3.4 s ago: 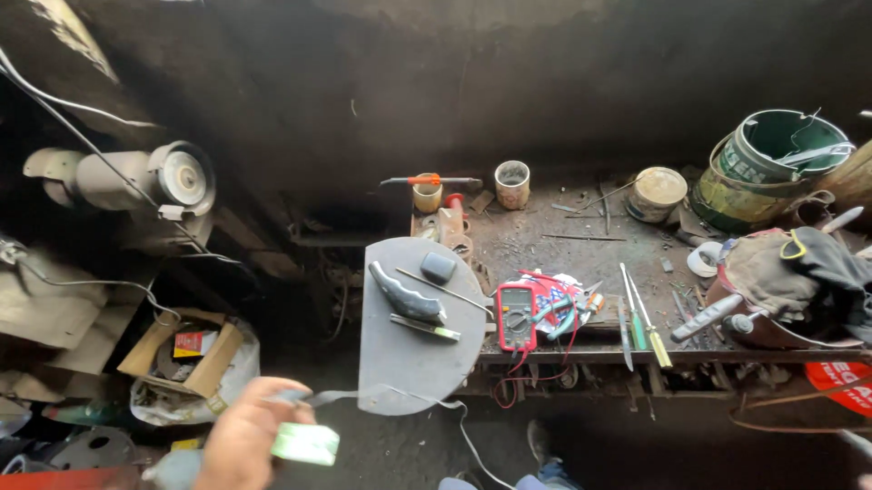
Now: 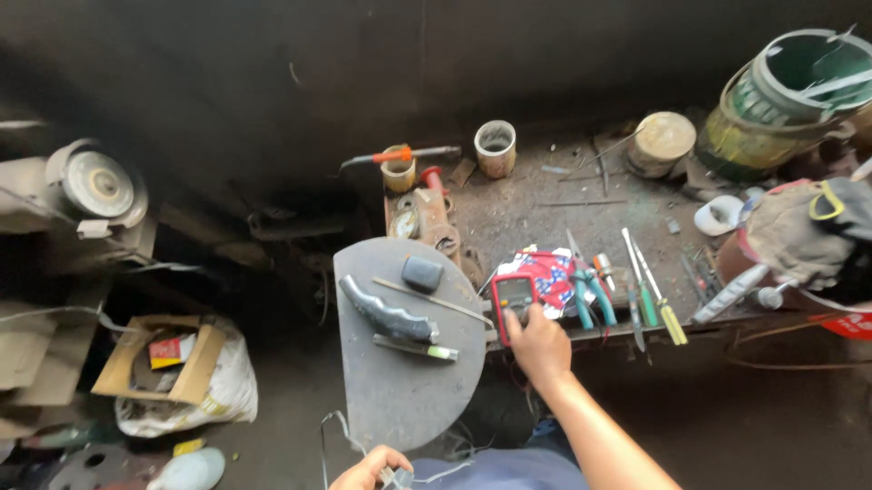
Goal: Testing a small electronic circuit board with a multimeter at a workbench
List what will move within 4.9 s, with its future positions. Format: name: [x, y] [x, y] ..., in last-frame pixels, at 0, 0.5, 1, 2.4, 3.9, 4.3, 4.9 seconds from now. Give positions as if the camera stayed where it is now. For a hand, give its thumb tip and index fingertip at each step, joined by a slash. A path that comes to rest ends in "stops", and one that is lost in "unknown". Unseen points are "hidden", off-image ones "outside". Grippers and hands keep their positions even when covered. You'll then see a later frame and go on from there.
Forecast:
black power adapter with green circuit board and cord: hidden [398, 480] hidden outside outside outside [394, 382]
right hand: [506, 316]/[526, 331] [533, 315]/[534, 333] [552, 335]/[553, 332] [533, 318]/[534, 309] [544, 317]/[528, 311] [567, 343]/[563, 342] [468, 388]/[467, 379]

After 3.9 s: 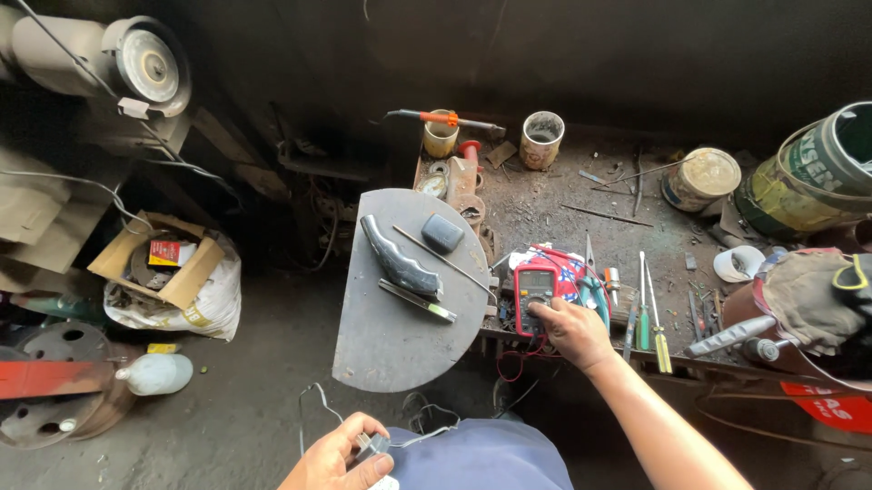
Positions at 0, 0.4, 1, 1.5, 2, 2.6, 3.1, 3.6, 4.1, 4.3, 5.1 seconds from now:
black power adapter with green circuit board and cord: [376, 456] [393, 440] [392, 333] [419, 340] [409, 336] stops
red multimeter probe: [556, 252] [556, 252] [556, 252] [556, 252] [556, 252] [556, 252] [556, 252] [556, 252] [545, 252] [540, 251] [510, 242]
left hand: [390, 459]/[387, 444] [406, 431]/[398, 414] [408, 321]/[399, 318] [430, 344]/[424, 316] [428, 347]/[389, 298] [419, 361]/[368, 308] [393, 360]/[370, 336] [530, 379]/[530, 363] [518, 390]/[521, 392] [509, 393]/[513, 396] [515, 402]/[517, 405]
right hand: [545, 317]/[531, 307] [564, 345]/[561, 343] [459, 360]/[460, 352] [478, 337]/[503, 358] [474, 343]/[492, 354] [532, 362]/[515, 360] [528, 362]/[509, 356] [531, 388]/[524, 374] [548, 245]/[554, 244] [543, 246]/[554, 243] [520, 252]/[505, 257]

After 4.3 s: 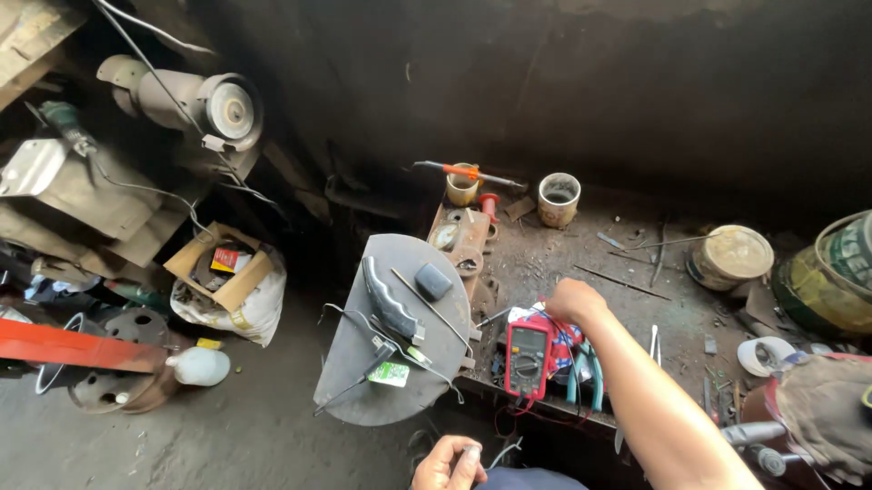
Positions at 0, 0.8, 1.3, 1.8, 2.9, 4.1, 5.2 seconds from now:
red multimeter probe: [542, 308] [511, 295] [591, 444] outside outside outside outside
black multimeter probe: [493, 317] [495, 317] [567, 341] outside outside outside outside
left hand: [476, 447]/[481, 451] [478, 457]/[482, 461] [472, 454]/[478, 431] [499, 471]/[491, 480] outside outside/[476, 489] outside
right hand: [546, 303]/[561, 302] [521, 306]/[507, 309] [581, 374]/[586, 373] outside/[545, 489] outside outside outside

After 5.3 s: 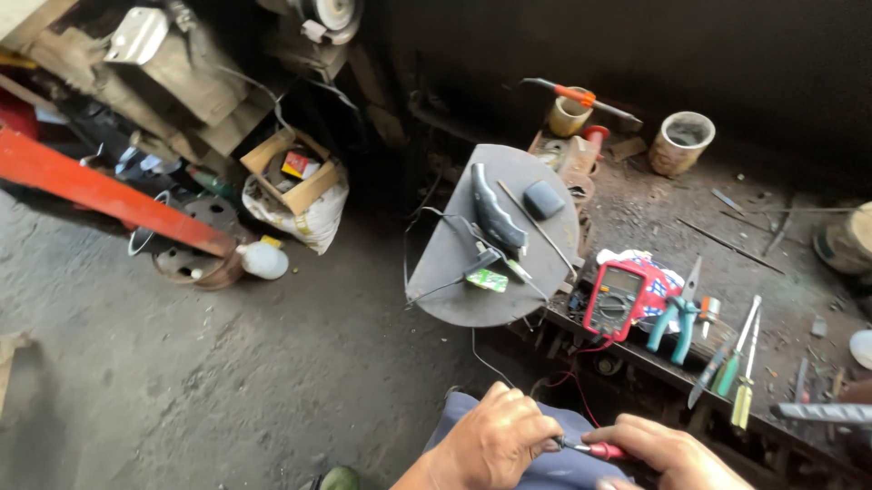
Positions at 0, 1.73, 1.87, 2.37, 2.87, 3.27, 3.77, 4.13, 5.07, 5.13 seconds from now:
red multimeter probe: [605, 451] [539, 309] [529, 300] [530, 284] [515, 281] [503, 277] [494, 289] stops
black multimeter probe: [560, 441] hidden hidden [532, 451] [510, 337] [504, 335] [503, 338] [499, 331] stops
right hand: [601, 476]/[586, 446] [544, 330]/[526, 291] [548, 334]/[522, 314] [527, 314]/[520, 298] [512, 322]/[508, 301] [512, 316]/[503, 290] [510, 312]/[500, 294] [505, 308]/[495, 293] stops

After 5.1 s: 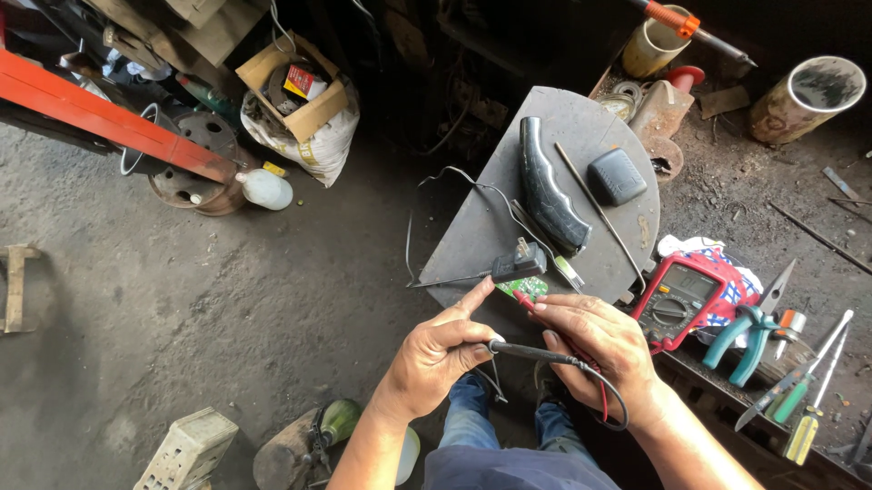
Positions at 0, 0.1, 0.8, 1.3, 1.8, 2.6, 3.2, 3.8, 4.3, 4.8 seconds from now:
black multimeter probe: [533, 353] [532, 352] [531, 351] [482, 321] [487, 282] [485, 266] [519, 270] [495, 248] [485, 259] [476, 256]
left hand: [490, 350]/[500, 342] [490, 349]/[501, 342] [491, 349]/[501, 342] [481, 334]/[489, 319] [471, 315]/[481, 290] [471, 304]/[480, 304] [492, 310]/[502, 295] [479, 293]/[486, 279] [477, 303]/[490, 301] [474, 301]/[487, 305]
right hand: [547, 334]/[536, 310] [546, 334]/[534, 311] [548, 333]/[534, 308] [545, 328]/[532, 307] [540, 329]/[532, 310] [542, 330]/[528, 306] [535, 327]/[524, 296] [537, 327]/[521, 298] [547, 331]/[531, 309] [545, 340]/[534, 317]

